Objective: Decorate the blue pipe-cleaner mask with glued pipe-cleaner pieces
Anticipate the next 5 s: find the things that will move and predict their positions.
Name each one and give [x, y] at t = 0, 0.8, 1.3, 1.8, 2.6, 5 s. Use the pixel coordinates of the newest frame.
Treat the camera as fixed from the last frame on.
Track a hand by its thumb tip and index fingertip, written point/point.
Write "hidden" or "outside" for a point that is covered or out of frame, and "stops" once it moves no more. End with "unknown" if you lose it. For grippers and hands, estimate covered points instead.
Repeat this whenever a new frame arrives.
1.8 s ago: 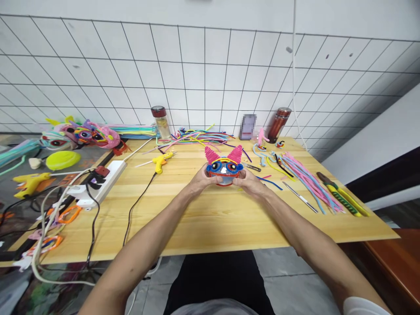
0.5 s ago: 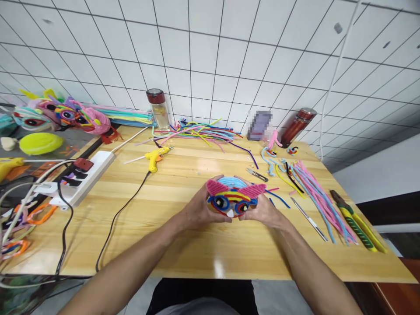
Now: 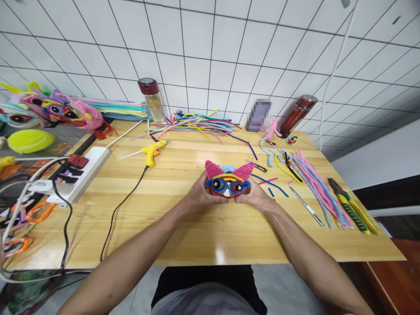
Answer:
blue pipe-cleaner mask with pink ears: [228, 182] [224, 179] [224, 178] [224, 177] [222, 177] [225, 168]
right hand: [235, 201]/[230, 179] [233, 200]/[226, 174] [234, 199]/[226, 176] [233, 197]/[227, 175] [233, 196]/[228, 176] [227, 183]/[227, 173]

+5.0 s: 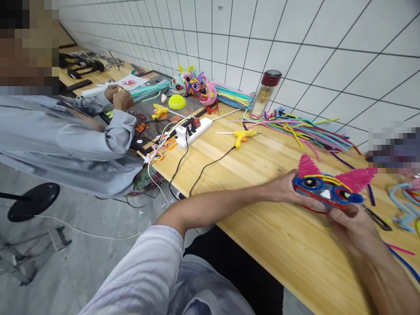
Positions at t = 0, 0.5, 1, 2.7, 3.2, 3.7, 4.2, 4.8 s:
right hand: [324, 206]/[321, 195] [322, 209]/[315, 200] [317, 210]/[317, 201] [320, 208]/[313, 196] [320, 206]/[316, 196] [317, 209]/[316, 195] [317, 210]/[317, 196] [317, 212]/[316, 194]

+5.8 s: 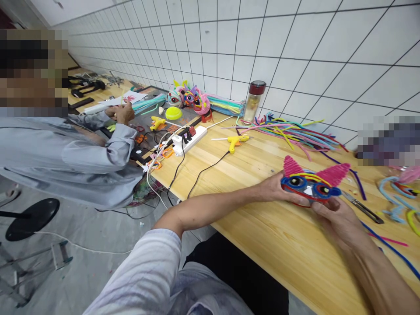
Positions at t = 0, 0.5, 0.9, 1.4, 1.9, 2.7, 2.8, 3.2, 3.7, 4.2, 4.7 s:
blue pipe-cleaner mask with pink ears: [310, 185] [310, 185] [311, 186] [311, 185] [310, 185] [301, 190] [302, 191] [301, 188] [300, 184] stops
left hand: [313, 209]/[316, 186] [314, 210]/[319, 189] [314, 209]/[320, 187] [313, 211]/[319, 185] [319, 212]/[319, 186] [309, 209]/[296, 174] [309, 209]/[296, 175] [303, 207]/[284, 173] [308, 207]/[297, 174] [303, 205]/[297, 173] [300, 199]/[290, 168]
right hand: [309, 201]/[310, 192] [309, 202]/[309, 191] [307, 202]/[307, 190] [308, 202]/[310, 188] [312, 201]/[309, 187] [307, 205]/[308, 185] [305, 206]/[308, 186] [301, 203]/[311, 184] [315, 203]/[320, 174] [317, 201]/[327, 181] [345, 205]/[347, 187]

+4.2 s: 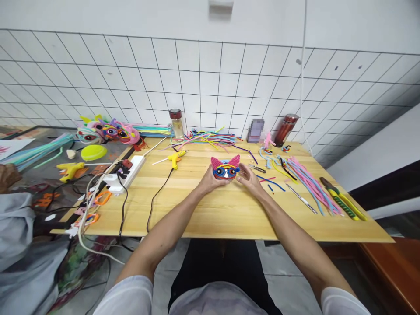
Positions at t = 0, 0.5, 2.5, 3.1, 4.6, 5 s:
blue pipe-cleaner mask with pink ears: [225, 170] [224, 171] [221, 145] [230, 170] [230, 171] [229, 167]
left hand: [230, 182]/[222, 164] [226, 180]/[217, 163] [227, 154]/[223, 143] [235, 182]/[229, 168] [233, 182]/[223, 168] [233, 177]/[225, 165]
right hand: [235, 176]/[237, 162] [245, 172]/[245, 161] [240, 174]/[241, 164] [263, 164]/[260, 162] [247, 184]/[242, 185] [251, 171]/[247, 172]

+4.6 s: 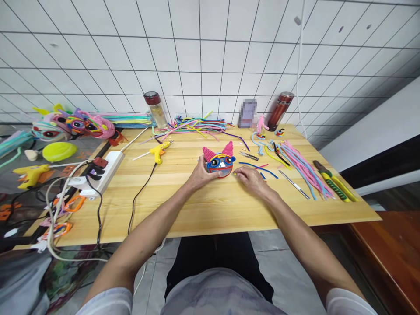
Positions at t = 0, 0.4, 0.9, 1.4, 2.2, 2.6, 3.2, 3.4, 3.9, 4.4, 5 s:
right hand: [238, 174]/[233, 175] [241, 160]/[237, 162] [227, 165]/[227, 161] [227, 167]/[225, 163] [229, 165]/[228, 165] [228, 167]/[226, 167] [228, 167]/[226, 167] [226, 170]/[223, 170] stops

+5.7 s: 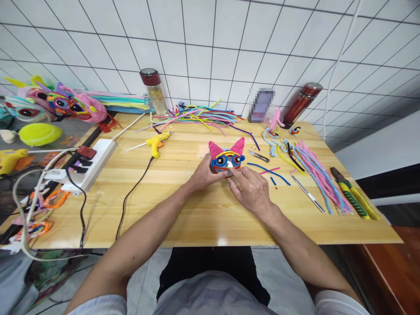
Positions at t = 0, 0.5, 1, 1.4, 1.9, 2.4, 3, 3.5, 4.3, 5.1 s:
right hand: [231, 177]/[229, 169] [243, 169]/[238, 170] [252, 160]/[250, 158] [240, 173]/[238, 159] [233, 173]/[234, 160] [247, 162]/[245, 159] [243, 161]/[239, 160] [244, 161]/[242, 161] [244, 162]/[240, 161] [246, 164]/[242, 163]

